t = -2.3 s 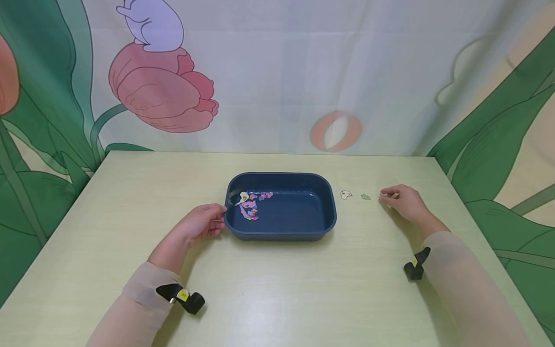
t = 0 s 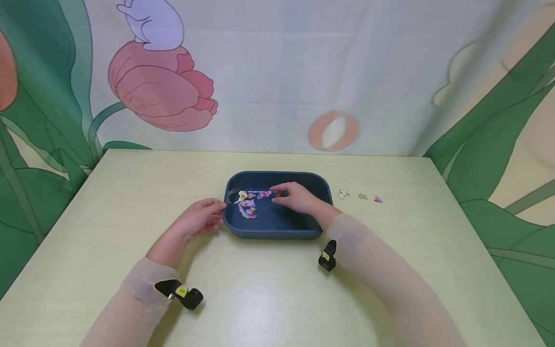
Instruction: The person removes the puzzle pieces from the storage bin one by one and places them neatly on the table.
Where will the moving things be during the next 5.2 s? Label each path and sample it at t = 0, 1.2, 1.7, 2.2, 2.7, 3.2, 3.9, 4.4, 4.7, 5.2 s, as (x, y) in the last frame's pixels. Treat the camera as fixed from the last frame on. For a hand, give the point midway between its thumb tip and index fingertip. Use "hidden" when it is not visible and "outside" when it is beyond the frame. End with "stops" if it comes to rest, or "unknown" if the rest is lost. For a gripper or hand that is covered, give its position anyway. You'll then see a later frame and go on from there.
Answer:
small magenta puzzle piece: (265, 194) (265, 194) (265, 194) (264, 206) (263, 208) (265, 210) (266, 205) (276, 199) (283, 196) (297, 195)
right hand: (272, 194) (268, 205) (264, 201) (264, 205) (264, 207) (264, 209) (265, 204) (276, 199) (283, 198) (295, 196)

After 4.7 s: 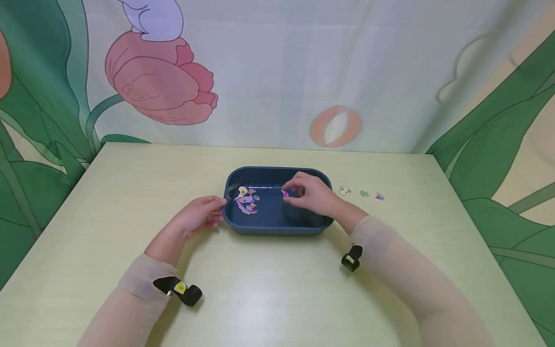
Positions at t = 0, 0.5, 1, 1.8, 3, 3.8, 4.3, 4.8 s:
small magenta puzzle piece: (285, 195) (299, 193) (315, 193) (337, 192) (363, 193) (375, 193) (383, 195) (393, 195)
right hand: (284, 195) (296, 193) (311, 192) (330, 190) (354, 191) (367, 193) (374, 193) (382, 194)

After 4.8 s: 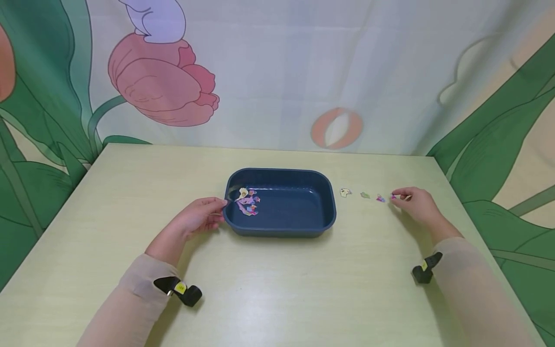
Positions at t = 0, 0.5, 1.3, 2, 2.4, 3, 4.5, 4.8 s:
small blue and purple puzzle piece: (253, 208) (253, 208) (253, 208) (253, 208) (253, 208) (253, 208) (261, 206) (266, 205)
right hand: (383, 195) (385, 195) (354, 178) (308, 180) (289, 182) (264, 188) (264, 204) (268, 202)

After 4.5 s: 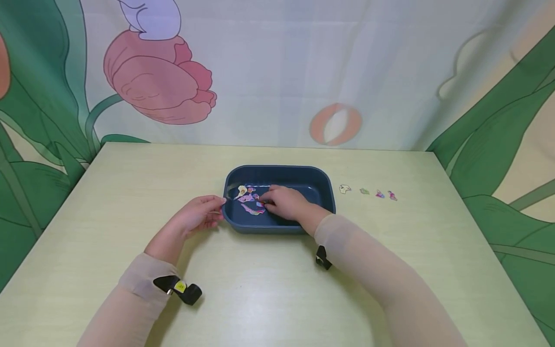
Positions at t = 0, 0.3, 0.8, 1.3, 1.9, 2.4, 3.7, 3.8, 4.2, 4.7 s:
small blue and purple puzzle piece: (260, 203) (265, 203) (265, 205) (260, 199) (276, 198) (291, 197) (327, 195) (330, 195) (341, 195) (359, 197)
right hand: (263, 202) (267, 200) (266, 201) (264, 198) (278, 198) (292, 196) (325, 194) (327, 194) (338, 194) (353, 196)

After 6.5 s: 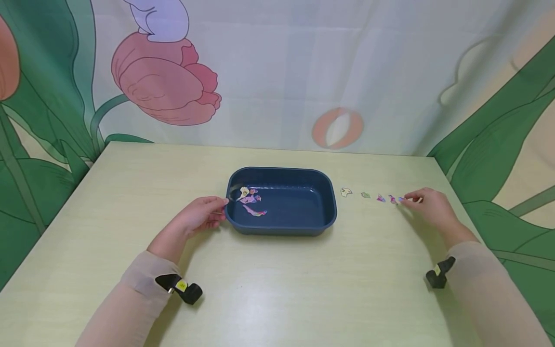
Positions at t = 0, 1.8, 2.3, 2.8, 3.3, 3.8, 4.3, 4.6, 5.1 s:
right hand: (393, 198) (375, 184) (345, 181) (315, 185) (284, 188) (260, 192) (256, 197) (256, 200) (257, 204)

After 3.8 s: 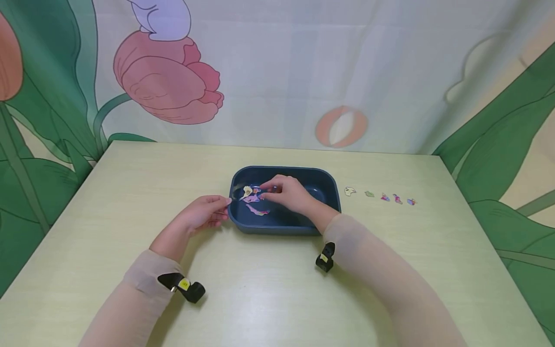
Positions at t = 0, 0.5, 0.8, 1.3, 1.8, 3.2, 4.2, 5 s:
large lilac puzzle piece: (251, 199) (251, 198) (252, 201) (255, 208) (254, 201) (296, 199) (326, 195) (342, 195)
right hand: (263, 192) (259, 197) (259, 199) (260, 204) (261, 201) (301, 200) (327, 196) (342, 196)

